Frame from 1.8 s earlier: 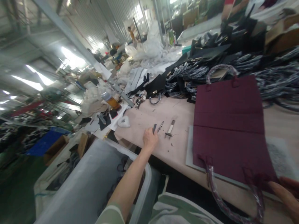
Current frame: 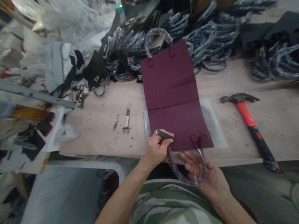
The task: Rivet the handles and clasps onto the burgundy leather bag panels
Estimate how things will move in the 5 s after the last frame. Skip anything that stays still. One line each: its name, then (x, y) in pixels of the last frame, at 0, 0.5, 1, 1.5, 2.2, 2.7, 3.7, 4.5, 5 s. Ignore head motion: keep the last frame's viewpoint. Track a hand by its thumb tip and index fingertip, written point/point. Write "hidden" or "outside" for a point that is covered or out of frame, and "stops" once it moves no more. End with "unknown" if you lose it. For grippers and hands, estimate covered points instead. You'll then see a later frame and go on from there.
claw hammer with red and black handle: (251, 123) (251, 123) (251, 123) (251, 123) (251, 123) (251, 123) (251, 123) (254, 126) outside
dark flat steel punch: (164, 134) (165, 134) (160, 135) (158, 141) (169, 147) (169, 144) (172, 135) (177, 142) (177, 140)
left hand: (171, 138)/(170, 136) (171, 138)/(168, 134) (171, 137)/(163, 133) (169, 141)/(164, 138) (173, 146)/(175, 145) (173, 145)/(175, 144) (175, 139)/(176, 138) (177, 142)/(178, 140) (177, 142)/(178, 141)
right hand: (198, 156)/(187, 153) (182, 160)/(174, 157) (179, 151)/(174, 160) (176, 152)/(171, 161) (176, 151)/(172, 159) (177, 152)/(172, 159) (171, 150)/(169, 158) (248, 135)/(262, 139) (290, 164)/(276, 163)

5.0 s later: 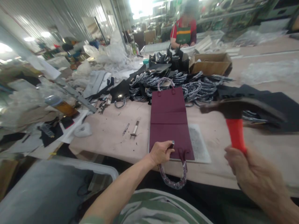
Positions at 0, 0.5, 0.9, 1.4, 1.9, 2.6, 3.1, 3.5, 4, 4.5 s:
claw hammer with red and black handle: (240, 152) (209, 165) (189, 141) (187, 141) (187, 141) (187, 141) (187, 141) (192, 139) (206, 154) (238, 168)
dark flat steel punch: (172, 145) (171, 146) (172, 146) (159, 140) (161, 145) (162, 145) (163, 147) (166, 147) (168, 147) (169, 145)
left hand: (172, 151)/(173, 150) (172, 150)/(172, 149) (173, 150)/(174, 147) (163, 142)/(164, 142) (166, 146)/(167, 145) (166, 147)/(168, 146) (167, 148)/(168, 148) (169, 149)/(170, 149) stops
right hand: (222, 149)/(223, 157) (210, 168)/(219, 175) (183, 143)/(188, 145) (180, 144)/(186, 144) (180, 144)/(186, 144) (180, 144)/(186, 144) (181, 144)/(186, 144) (190, 137)/(193, 145) (204, 160)/(209, 165) (206, 168)/(212, 175)

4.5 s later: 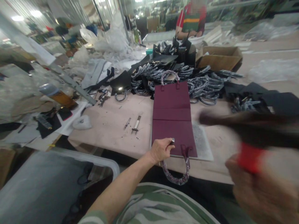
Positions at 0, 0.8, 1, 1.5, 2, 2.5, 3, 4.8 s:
claw hammer with red and black handle: (250, 171) (191, 139) (192, 138) (192, 138) (191, 137) (191, 138) (191, 139) (208, 165)
dark flat steel punch: (172, 142) (149, 126) (143, 128) (139, 133) stops
small round silver hole punch: (127, 123) (127, 123) (127, 123) (128, 122) (129, 121) (168, 135) (167, 139) (173, 143)
left hand: (172, 147)/(173, 146) (153, 129)/(153, 129) (141, 134)/(141, 132) (139, 121)/(134, 124) (132, 117)/(129, 119) (175, 135)/(173, 138) (174, 140)/(171, 140) (175, 146)/(176, 146)
right hand: (215, 169)/(219, 175) (184, 142)/(190, 142) (185, 141)/(191, 143) (185, 139)/(191, 142) (185, 139)/(189, 142) (184, 140)/(190, 141) (184, 140)/(189, 141) (213, 166)/(219, 174)

